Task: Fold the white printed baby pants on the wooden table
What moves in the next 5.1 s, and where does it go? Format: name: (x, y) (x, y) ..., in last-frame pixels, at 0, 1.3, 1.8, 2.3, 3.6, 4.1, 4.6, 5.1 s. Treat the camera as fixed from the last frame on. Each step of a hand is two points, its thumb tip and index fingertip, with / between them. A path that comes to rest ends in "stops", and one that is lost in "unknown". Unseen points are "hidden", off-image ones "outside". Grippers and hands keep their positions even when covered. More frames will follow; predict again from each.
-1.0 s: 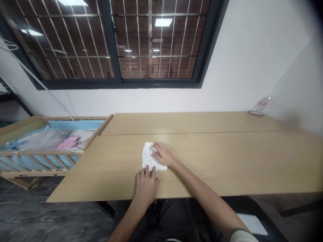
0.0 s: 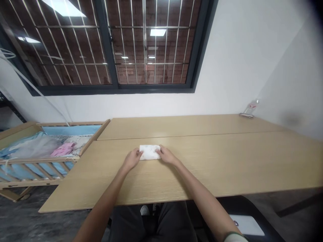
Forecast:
left hand: (143, 151)/(142, 154) (150, 155)/(143, 147) (150, 160)/(146, 148) (142, 151)/(142, 148) (158, 172)/(152, 162) (157, 172)/(151, 160) (153, 169)/(147, 161) (146, 162)/(142, 164)
right hand: (156, 149)/(157, 151) (150, 152)/(151, 144) (152, 158)/(152, 145) (155, 147)/(156, 141) (146, 165)/(140, 159) (150, 152)/(146, 146) (157, 145)/(157, 138) (154, 152)/(152, 147)

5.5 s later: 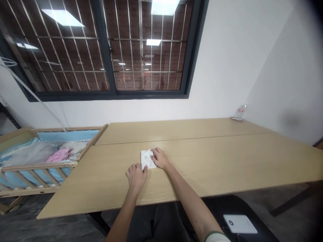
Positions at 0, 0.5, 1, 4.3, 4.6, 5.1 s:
white printed baby pants: (147, 159) (147, 159) (147, 159) (112, 188) (147, 165) (148, 168)
left hand: (145, 166)/(140, 168) (144, 166)/(140, 168) (143, 166)/(140, 168) (80, 161)/(80, 159) (125, 147)/(125, 150) (137, 161)/(136, 155)
right hand: (152, 155)/(150, 150) (151, 156)/(150, 150) (151, 155)/(150, 150) (145, 160)/(143, 154) (161, 144)/(159, 142) (159, 156)/(156, 155)

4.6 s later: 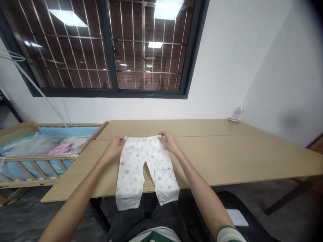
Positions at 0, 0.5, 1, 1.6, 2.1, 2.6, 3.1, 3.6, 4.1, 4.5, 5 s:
white printed baby pants: (146, 157) (147, 163) (146, 158) (148, 153) (145, 152) (145, 150) (137, 161) (134, 168) (132, 168) (132, 158) (131, 169)
left hand: (126, 140)/(125, 143) (137, 156)/(135, 150) (139, 151)/(136, 146) (146, 150)/(144, 146) (177, 187)/(174, 183) (168, 174)/(167, 179) (139, 173)/(137, 183) (121, 186)/(118, 193) (115, 187)/(114, 194) (128, 197)/(128, 184) (129, 199)/(130, 187)
right hand: (159, 138)/(157, 136) (157, 151)/(155, 151) (155, 147)/(152, 146) (156, 143)/(155, 140) (156, 141)/(156, 142) unknown

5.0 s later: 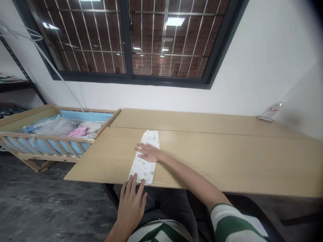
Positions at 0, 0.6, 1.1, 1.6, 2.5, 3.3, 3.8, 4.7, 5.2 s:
white printed baby pants: (145, 161) (152, 159) (159, 161) (160, 160) (164, 158) (164, 150) (160, 153) (157, 157) (157, 154)
left hand: (143, 191)/(145, 179) (155, 193)/(155, 181) (164, 194)/(164, 180) (145, 191)/(157, 183) (158, 154)/(156, 148) (164, 155)/(160, 148) (166, 178)/(162, 167) (165, 182)/(160, 168) (148, 167)/(150, 166)
right hand: (138, 155)/(136, 147) (152, 138)/(149, 134) (158, 143)/(154, 138) (168, 198)/(160, 185) (171, 151)/(171, 147) (164, 138)/(163, 132) (149, 173)/(140, 164) (154, 147)/(151, 140) (163, 164)/(160, 156)

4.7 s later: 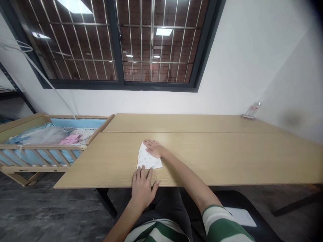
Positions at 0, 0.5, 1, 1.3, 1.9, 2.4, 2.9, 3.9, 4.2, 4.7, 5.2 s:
white printed baby pants: (149, 158) (148, 155) (150, 154) (149, 151) (148, 148) (148, 149) (150, 149) (152, 148) (150, 157) (149, 155) (148, 155)
left hand: (156, 181)/(152, 168) (140, 168)/(142, 167) (144, 165)/(144, 162) (141, 151)/(141, 153) (150, 148)/(145, 141) (150, 151)/(145, 144) (146, 152)/(144, 144) (145, 149)/(143, 145) (145, 159)/(143, 155) (158, 170)/(153, 159) (160, 172)/(155, 162)
right hand: (146, 149)/(143, 142) (154, 164)/(151, 157) (158, 159)/(154, 158) (156, 149)/(156, 149) (152, 149)/(152, 139) (147, 153)/(147, 144) (152, 154)/(154, 143) unknown

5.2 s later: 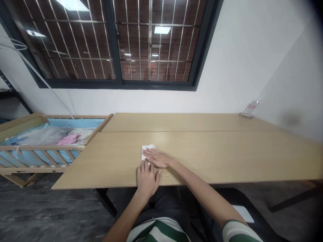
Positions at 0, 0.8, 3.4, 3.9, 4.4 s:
white printed baby pants: (147, 154) (150, 154) (77, 227) (73, 224) (113, 189)
left hand: (159, 171)/(154, 161) (144, 157)/(139, 155) unknown
right hand: (147, 159)/(141, 153) (158, 142)/(156, 138) (107, 219)/(102, 211) (105, 211)/(105, 209) (145, 162)/(140, 159)

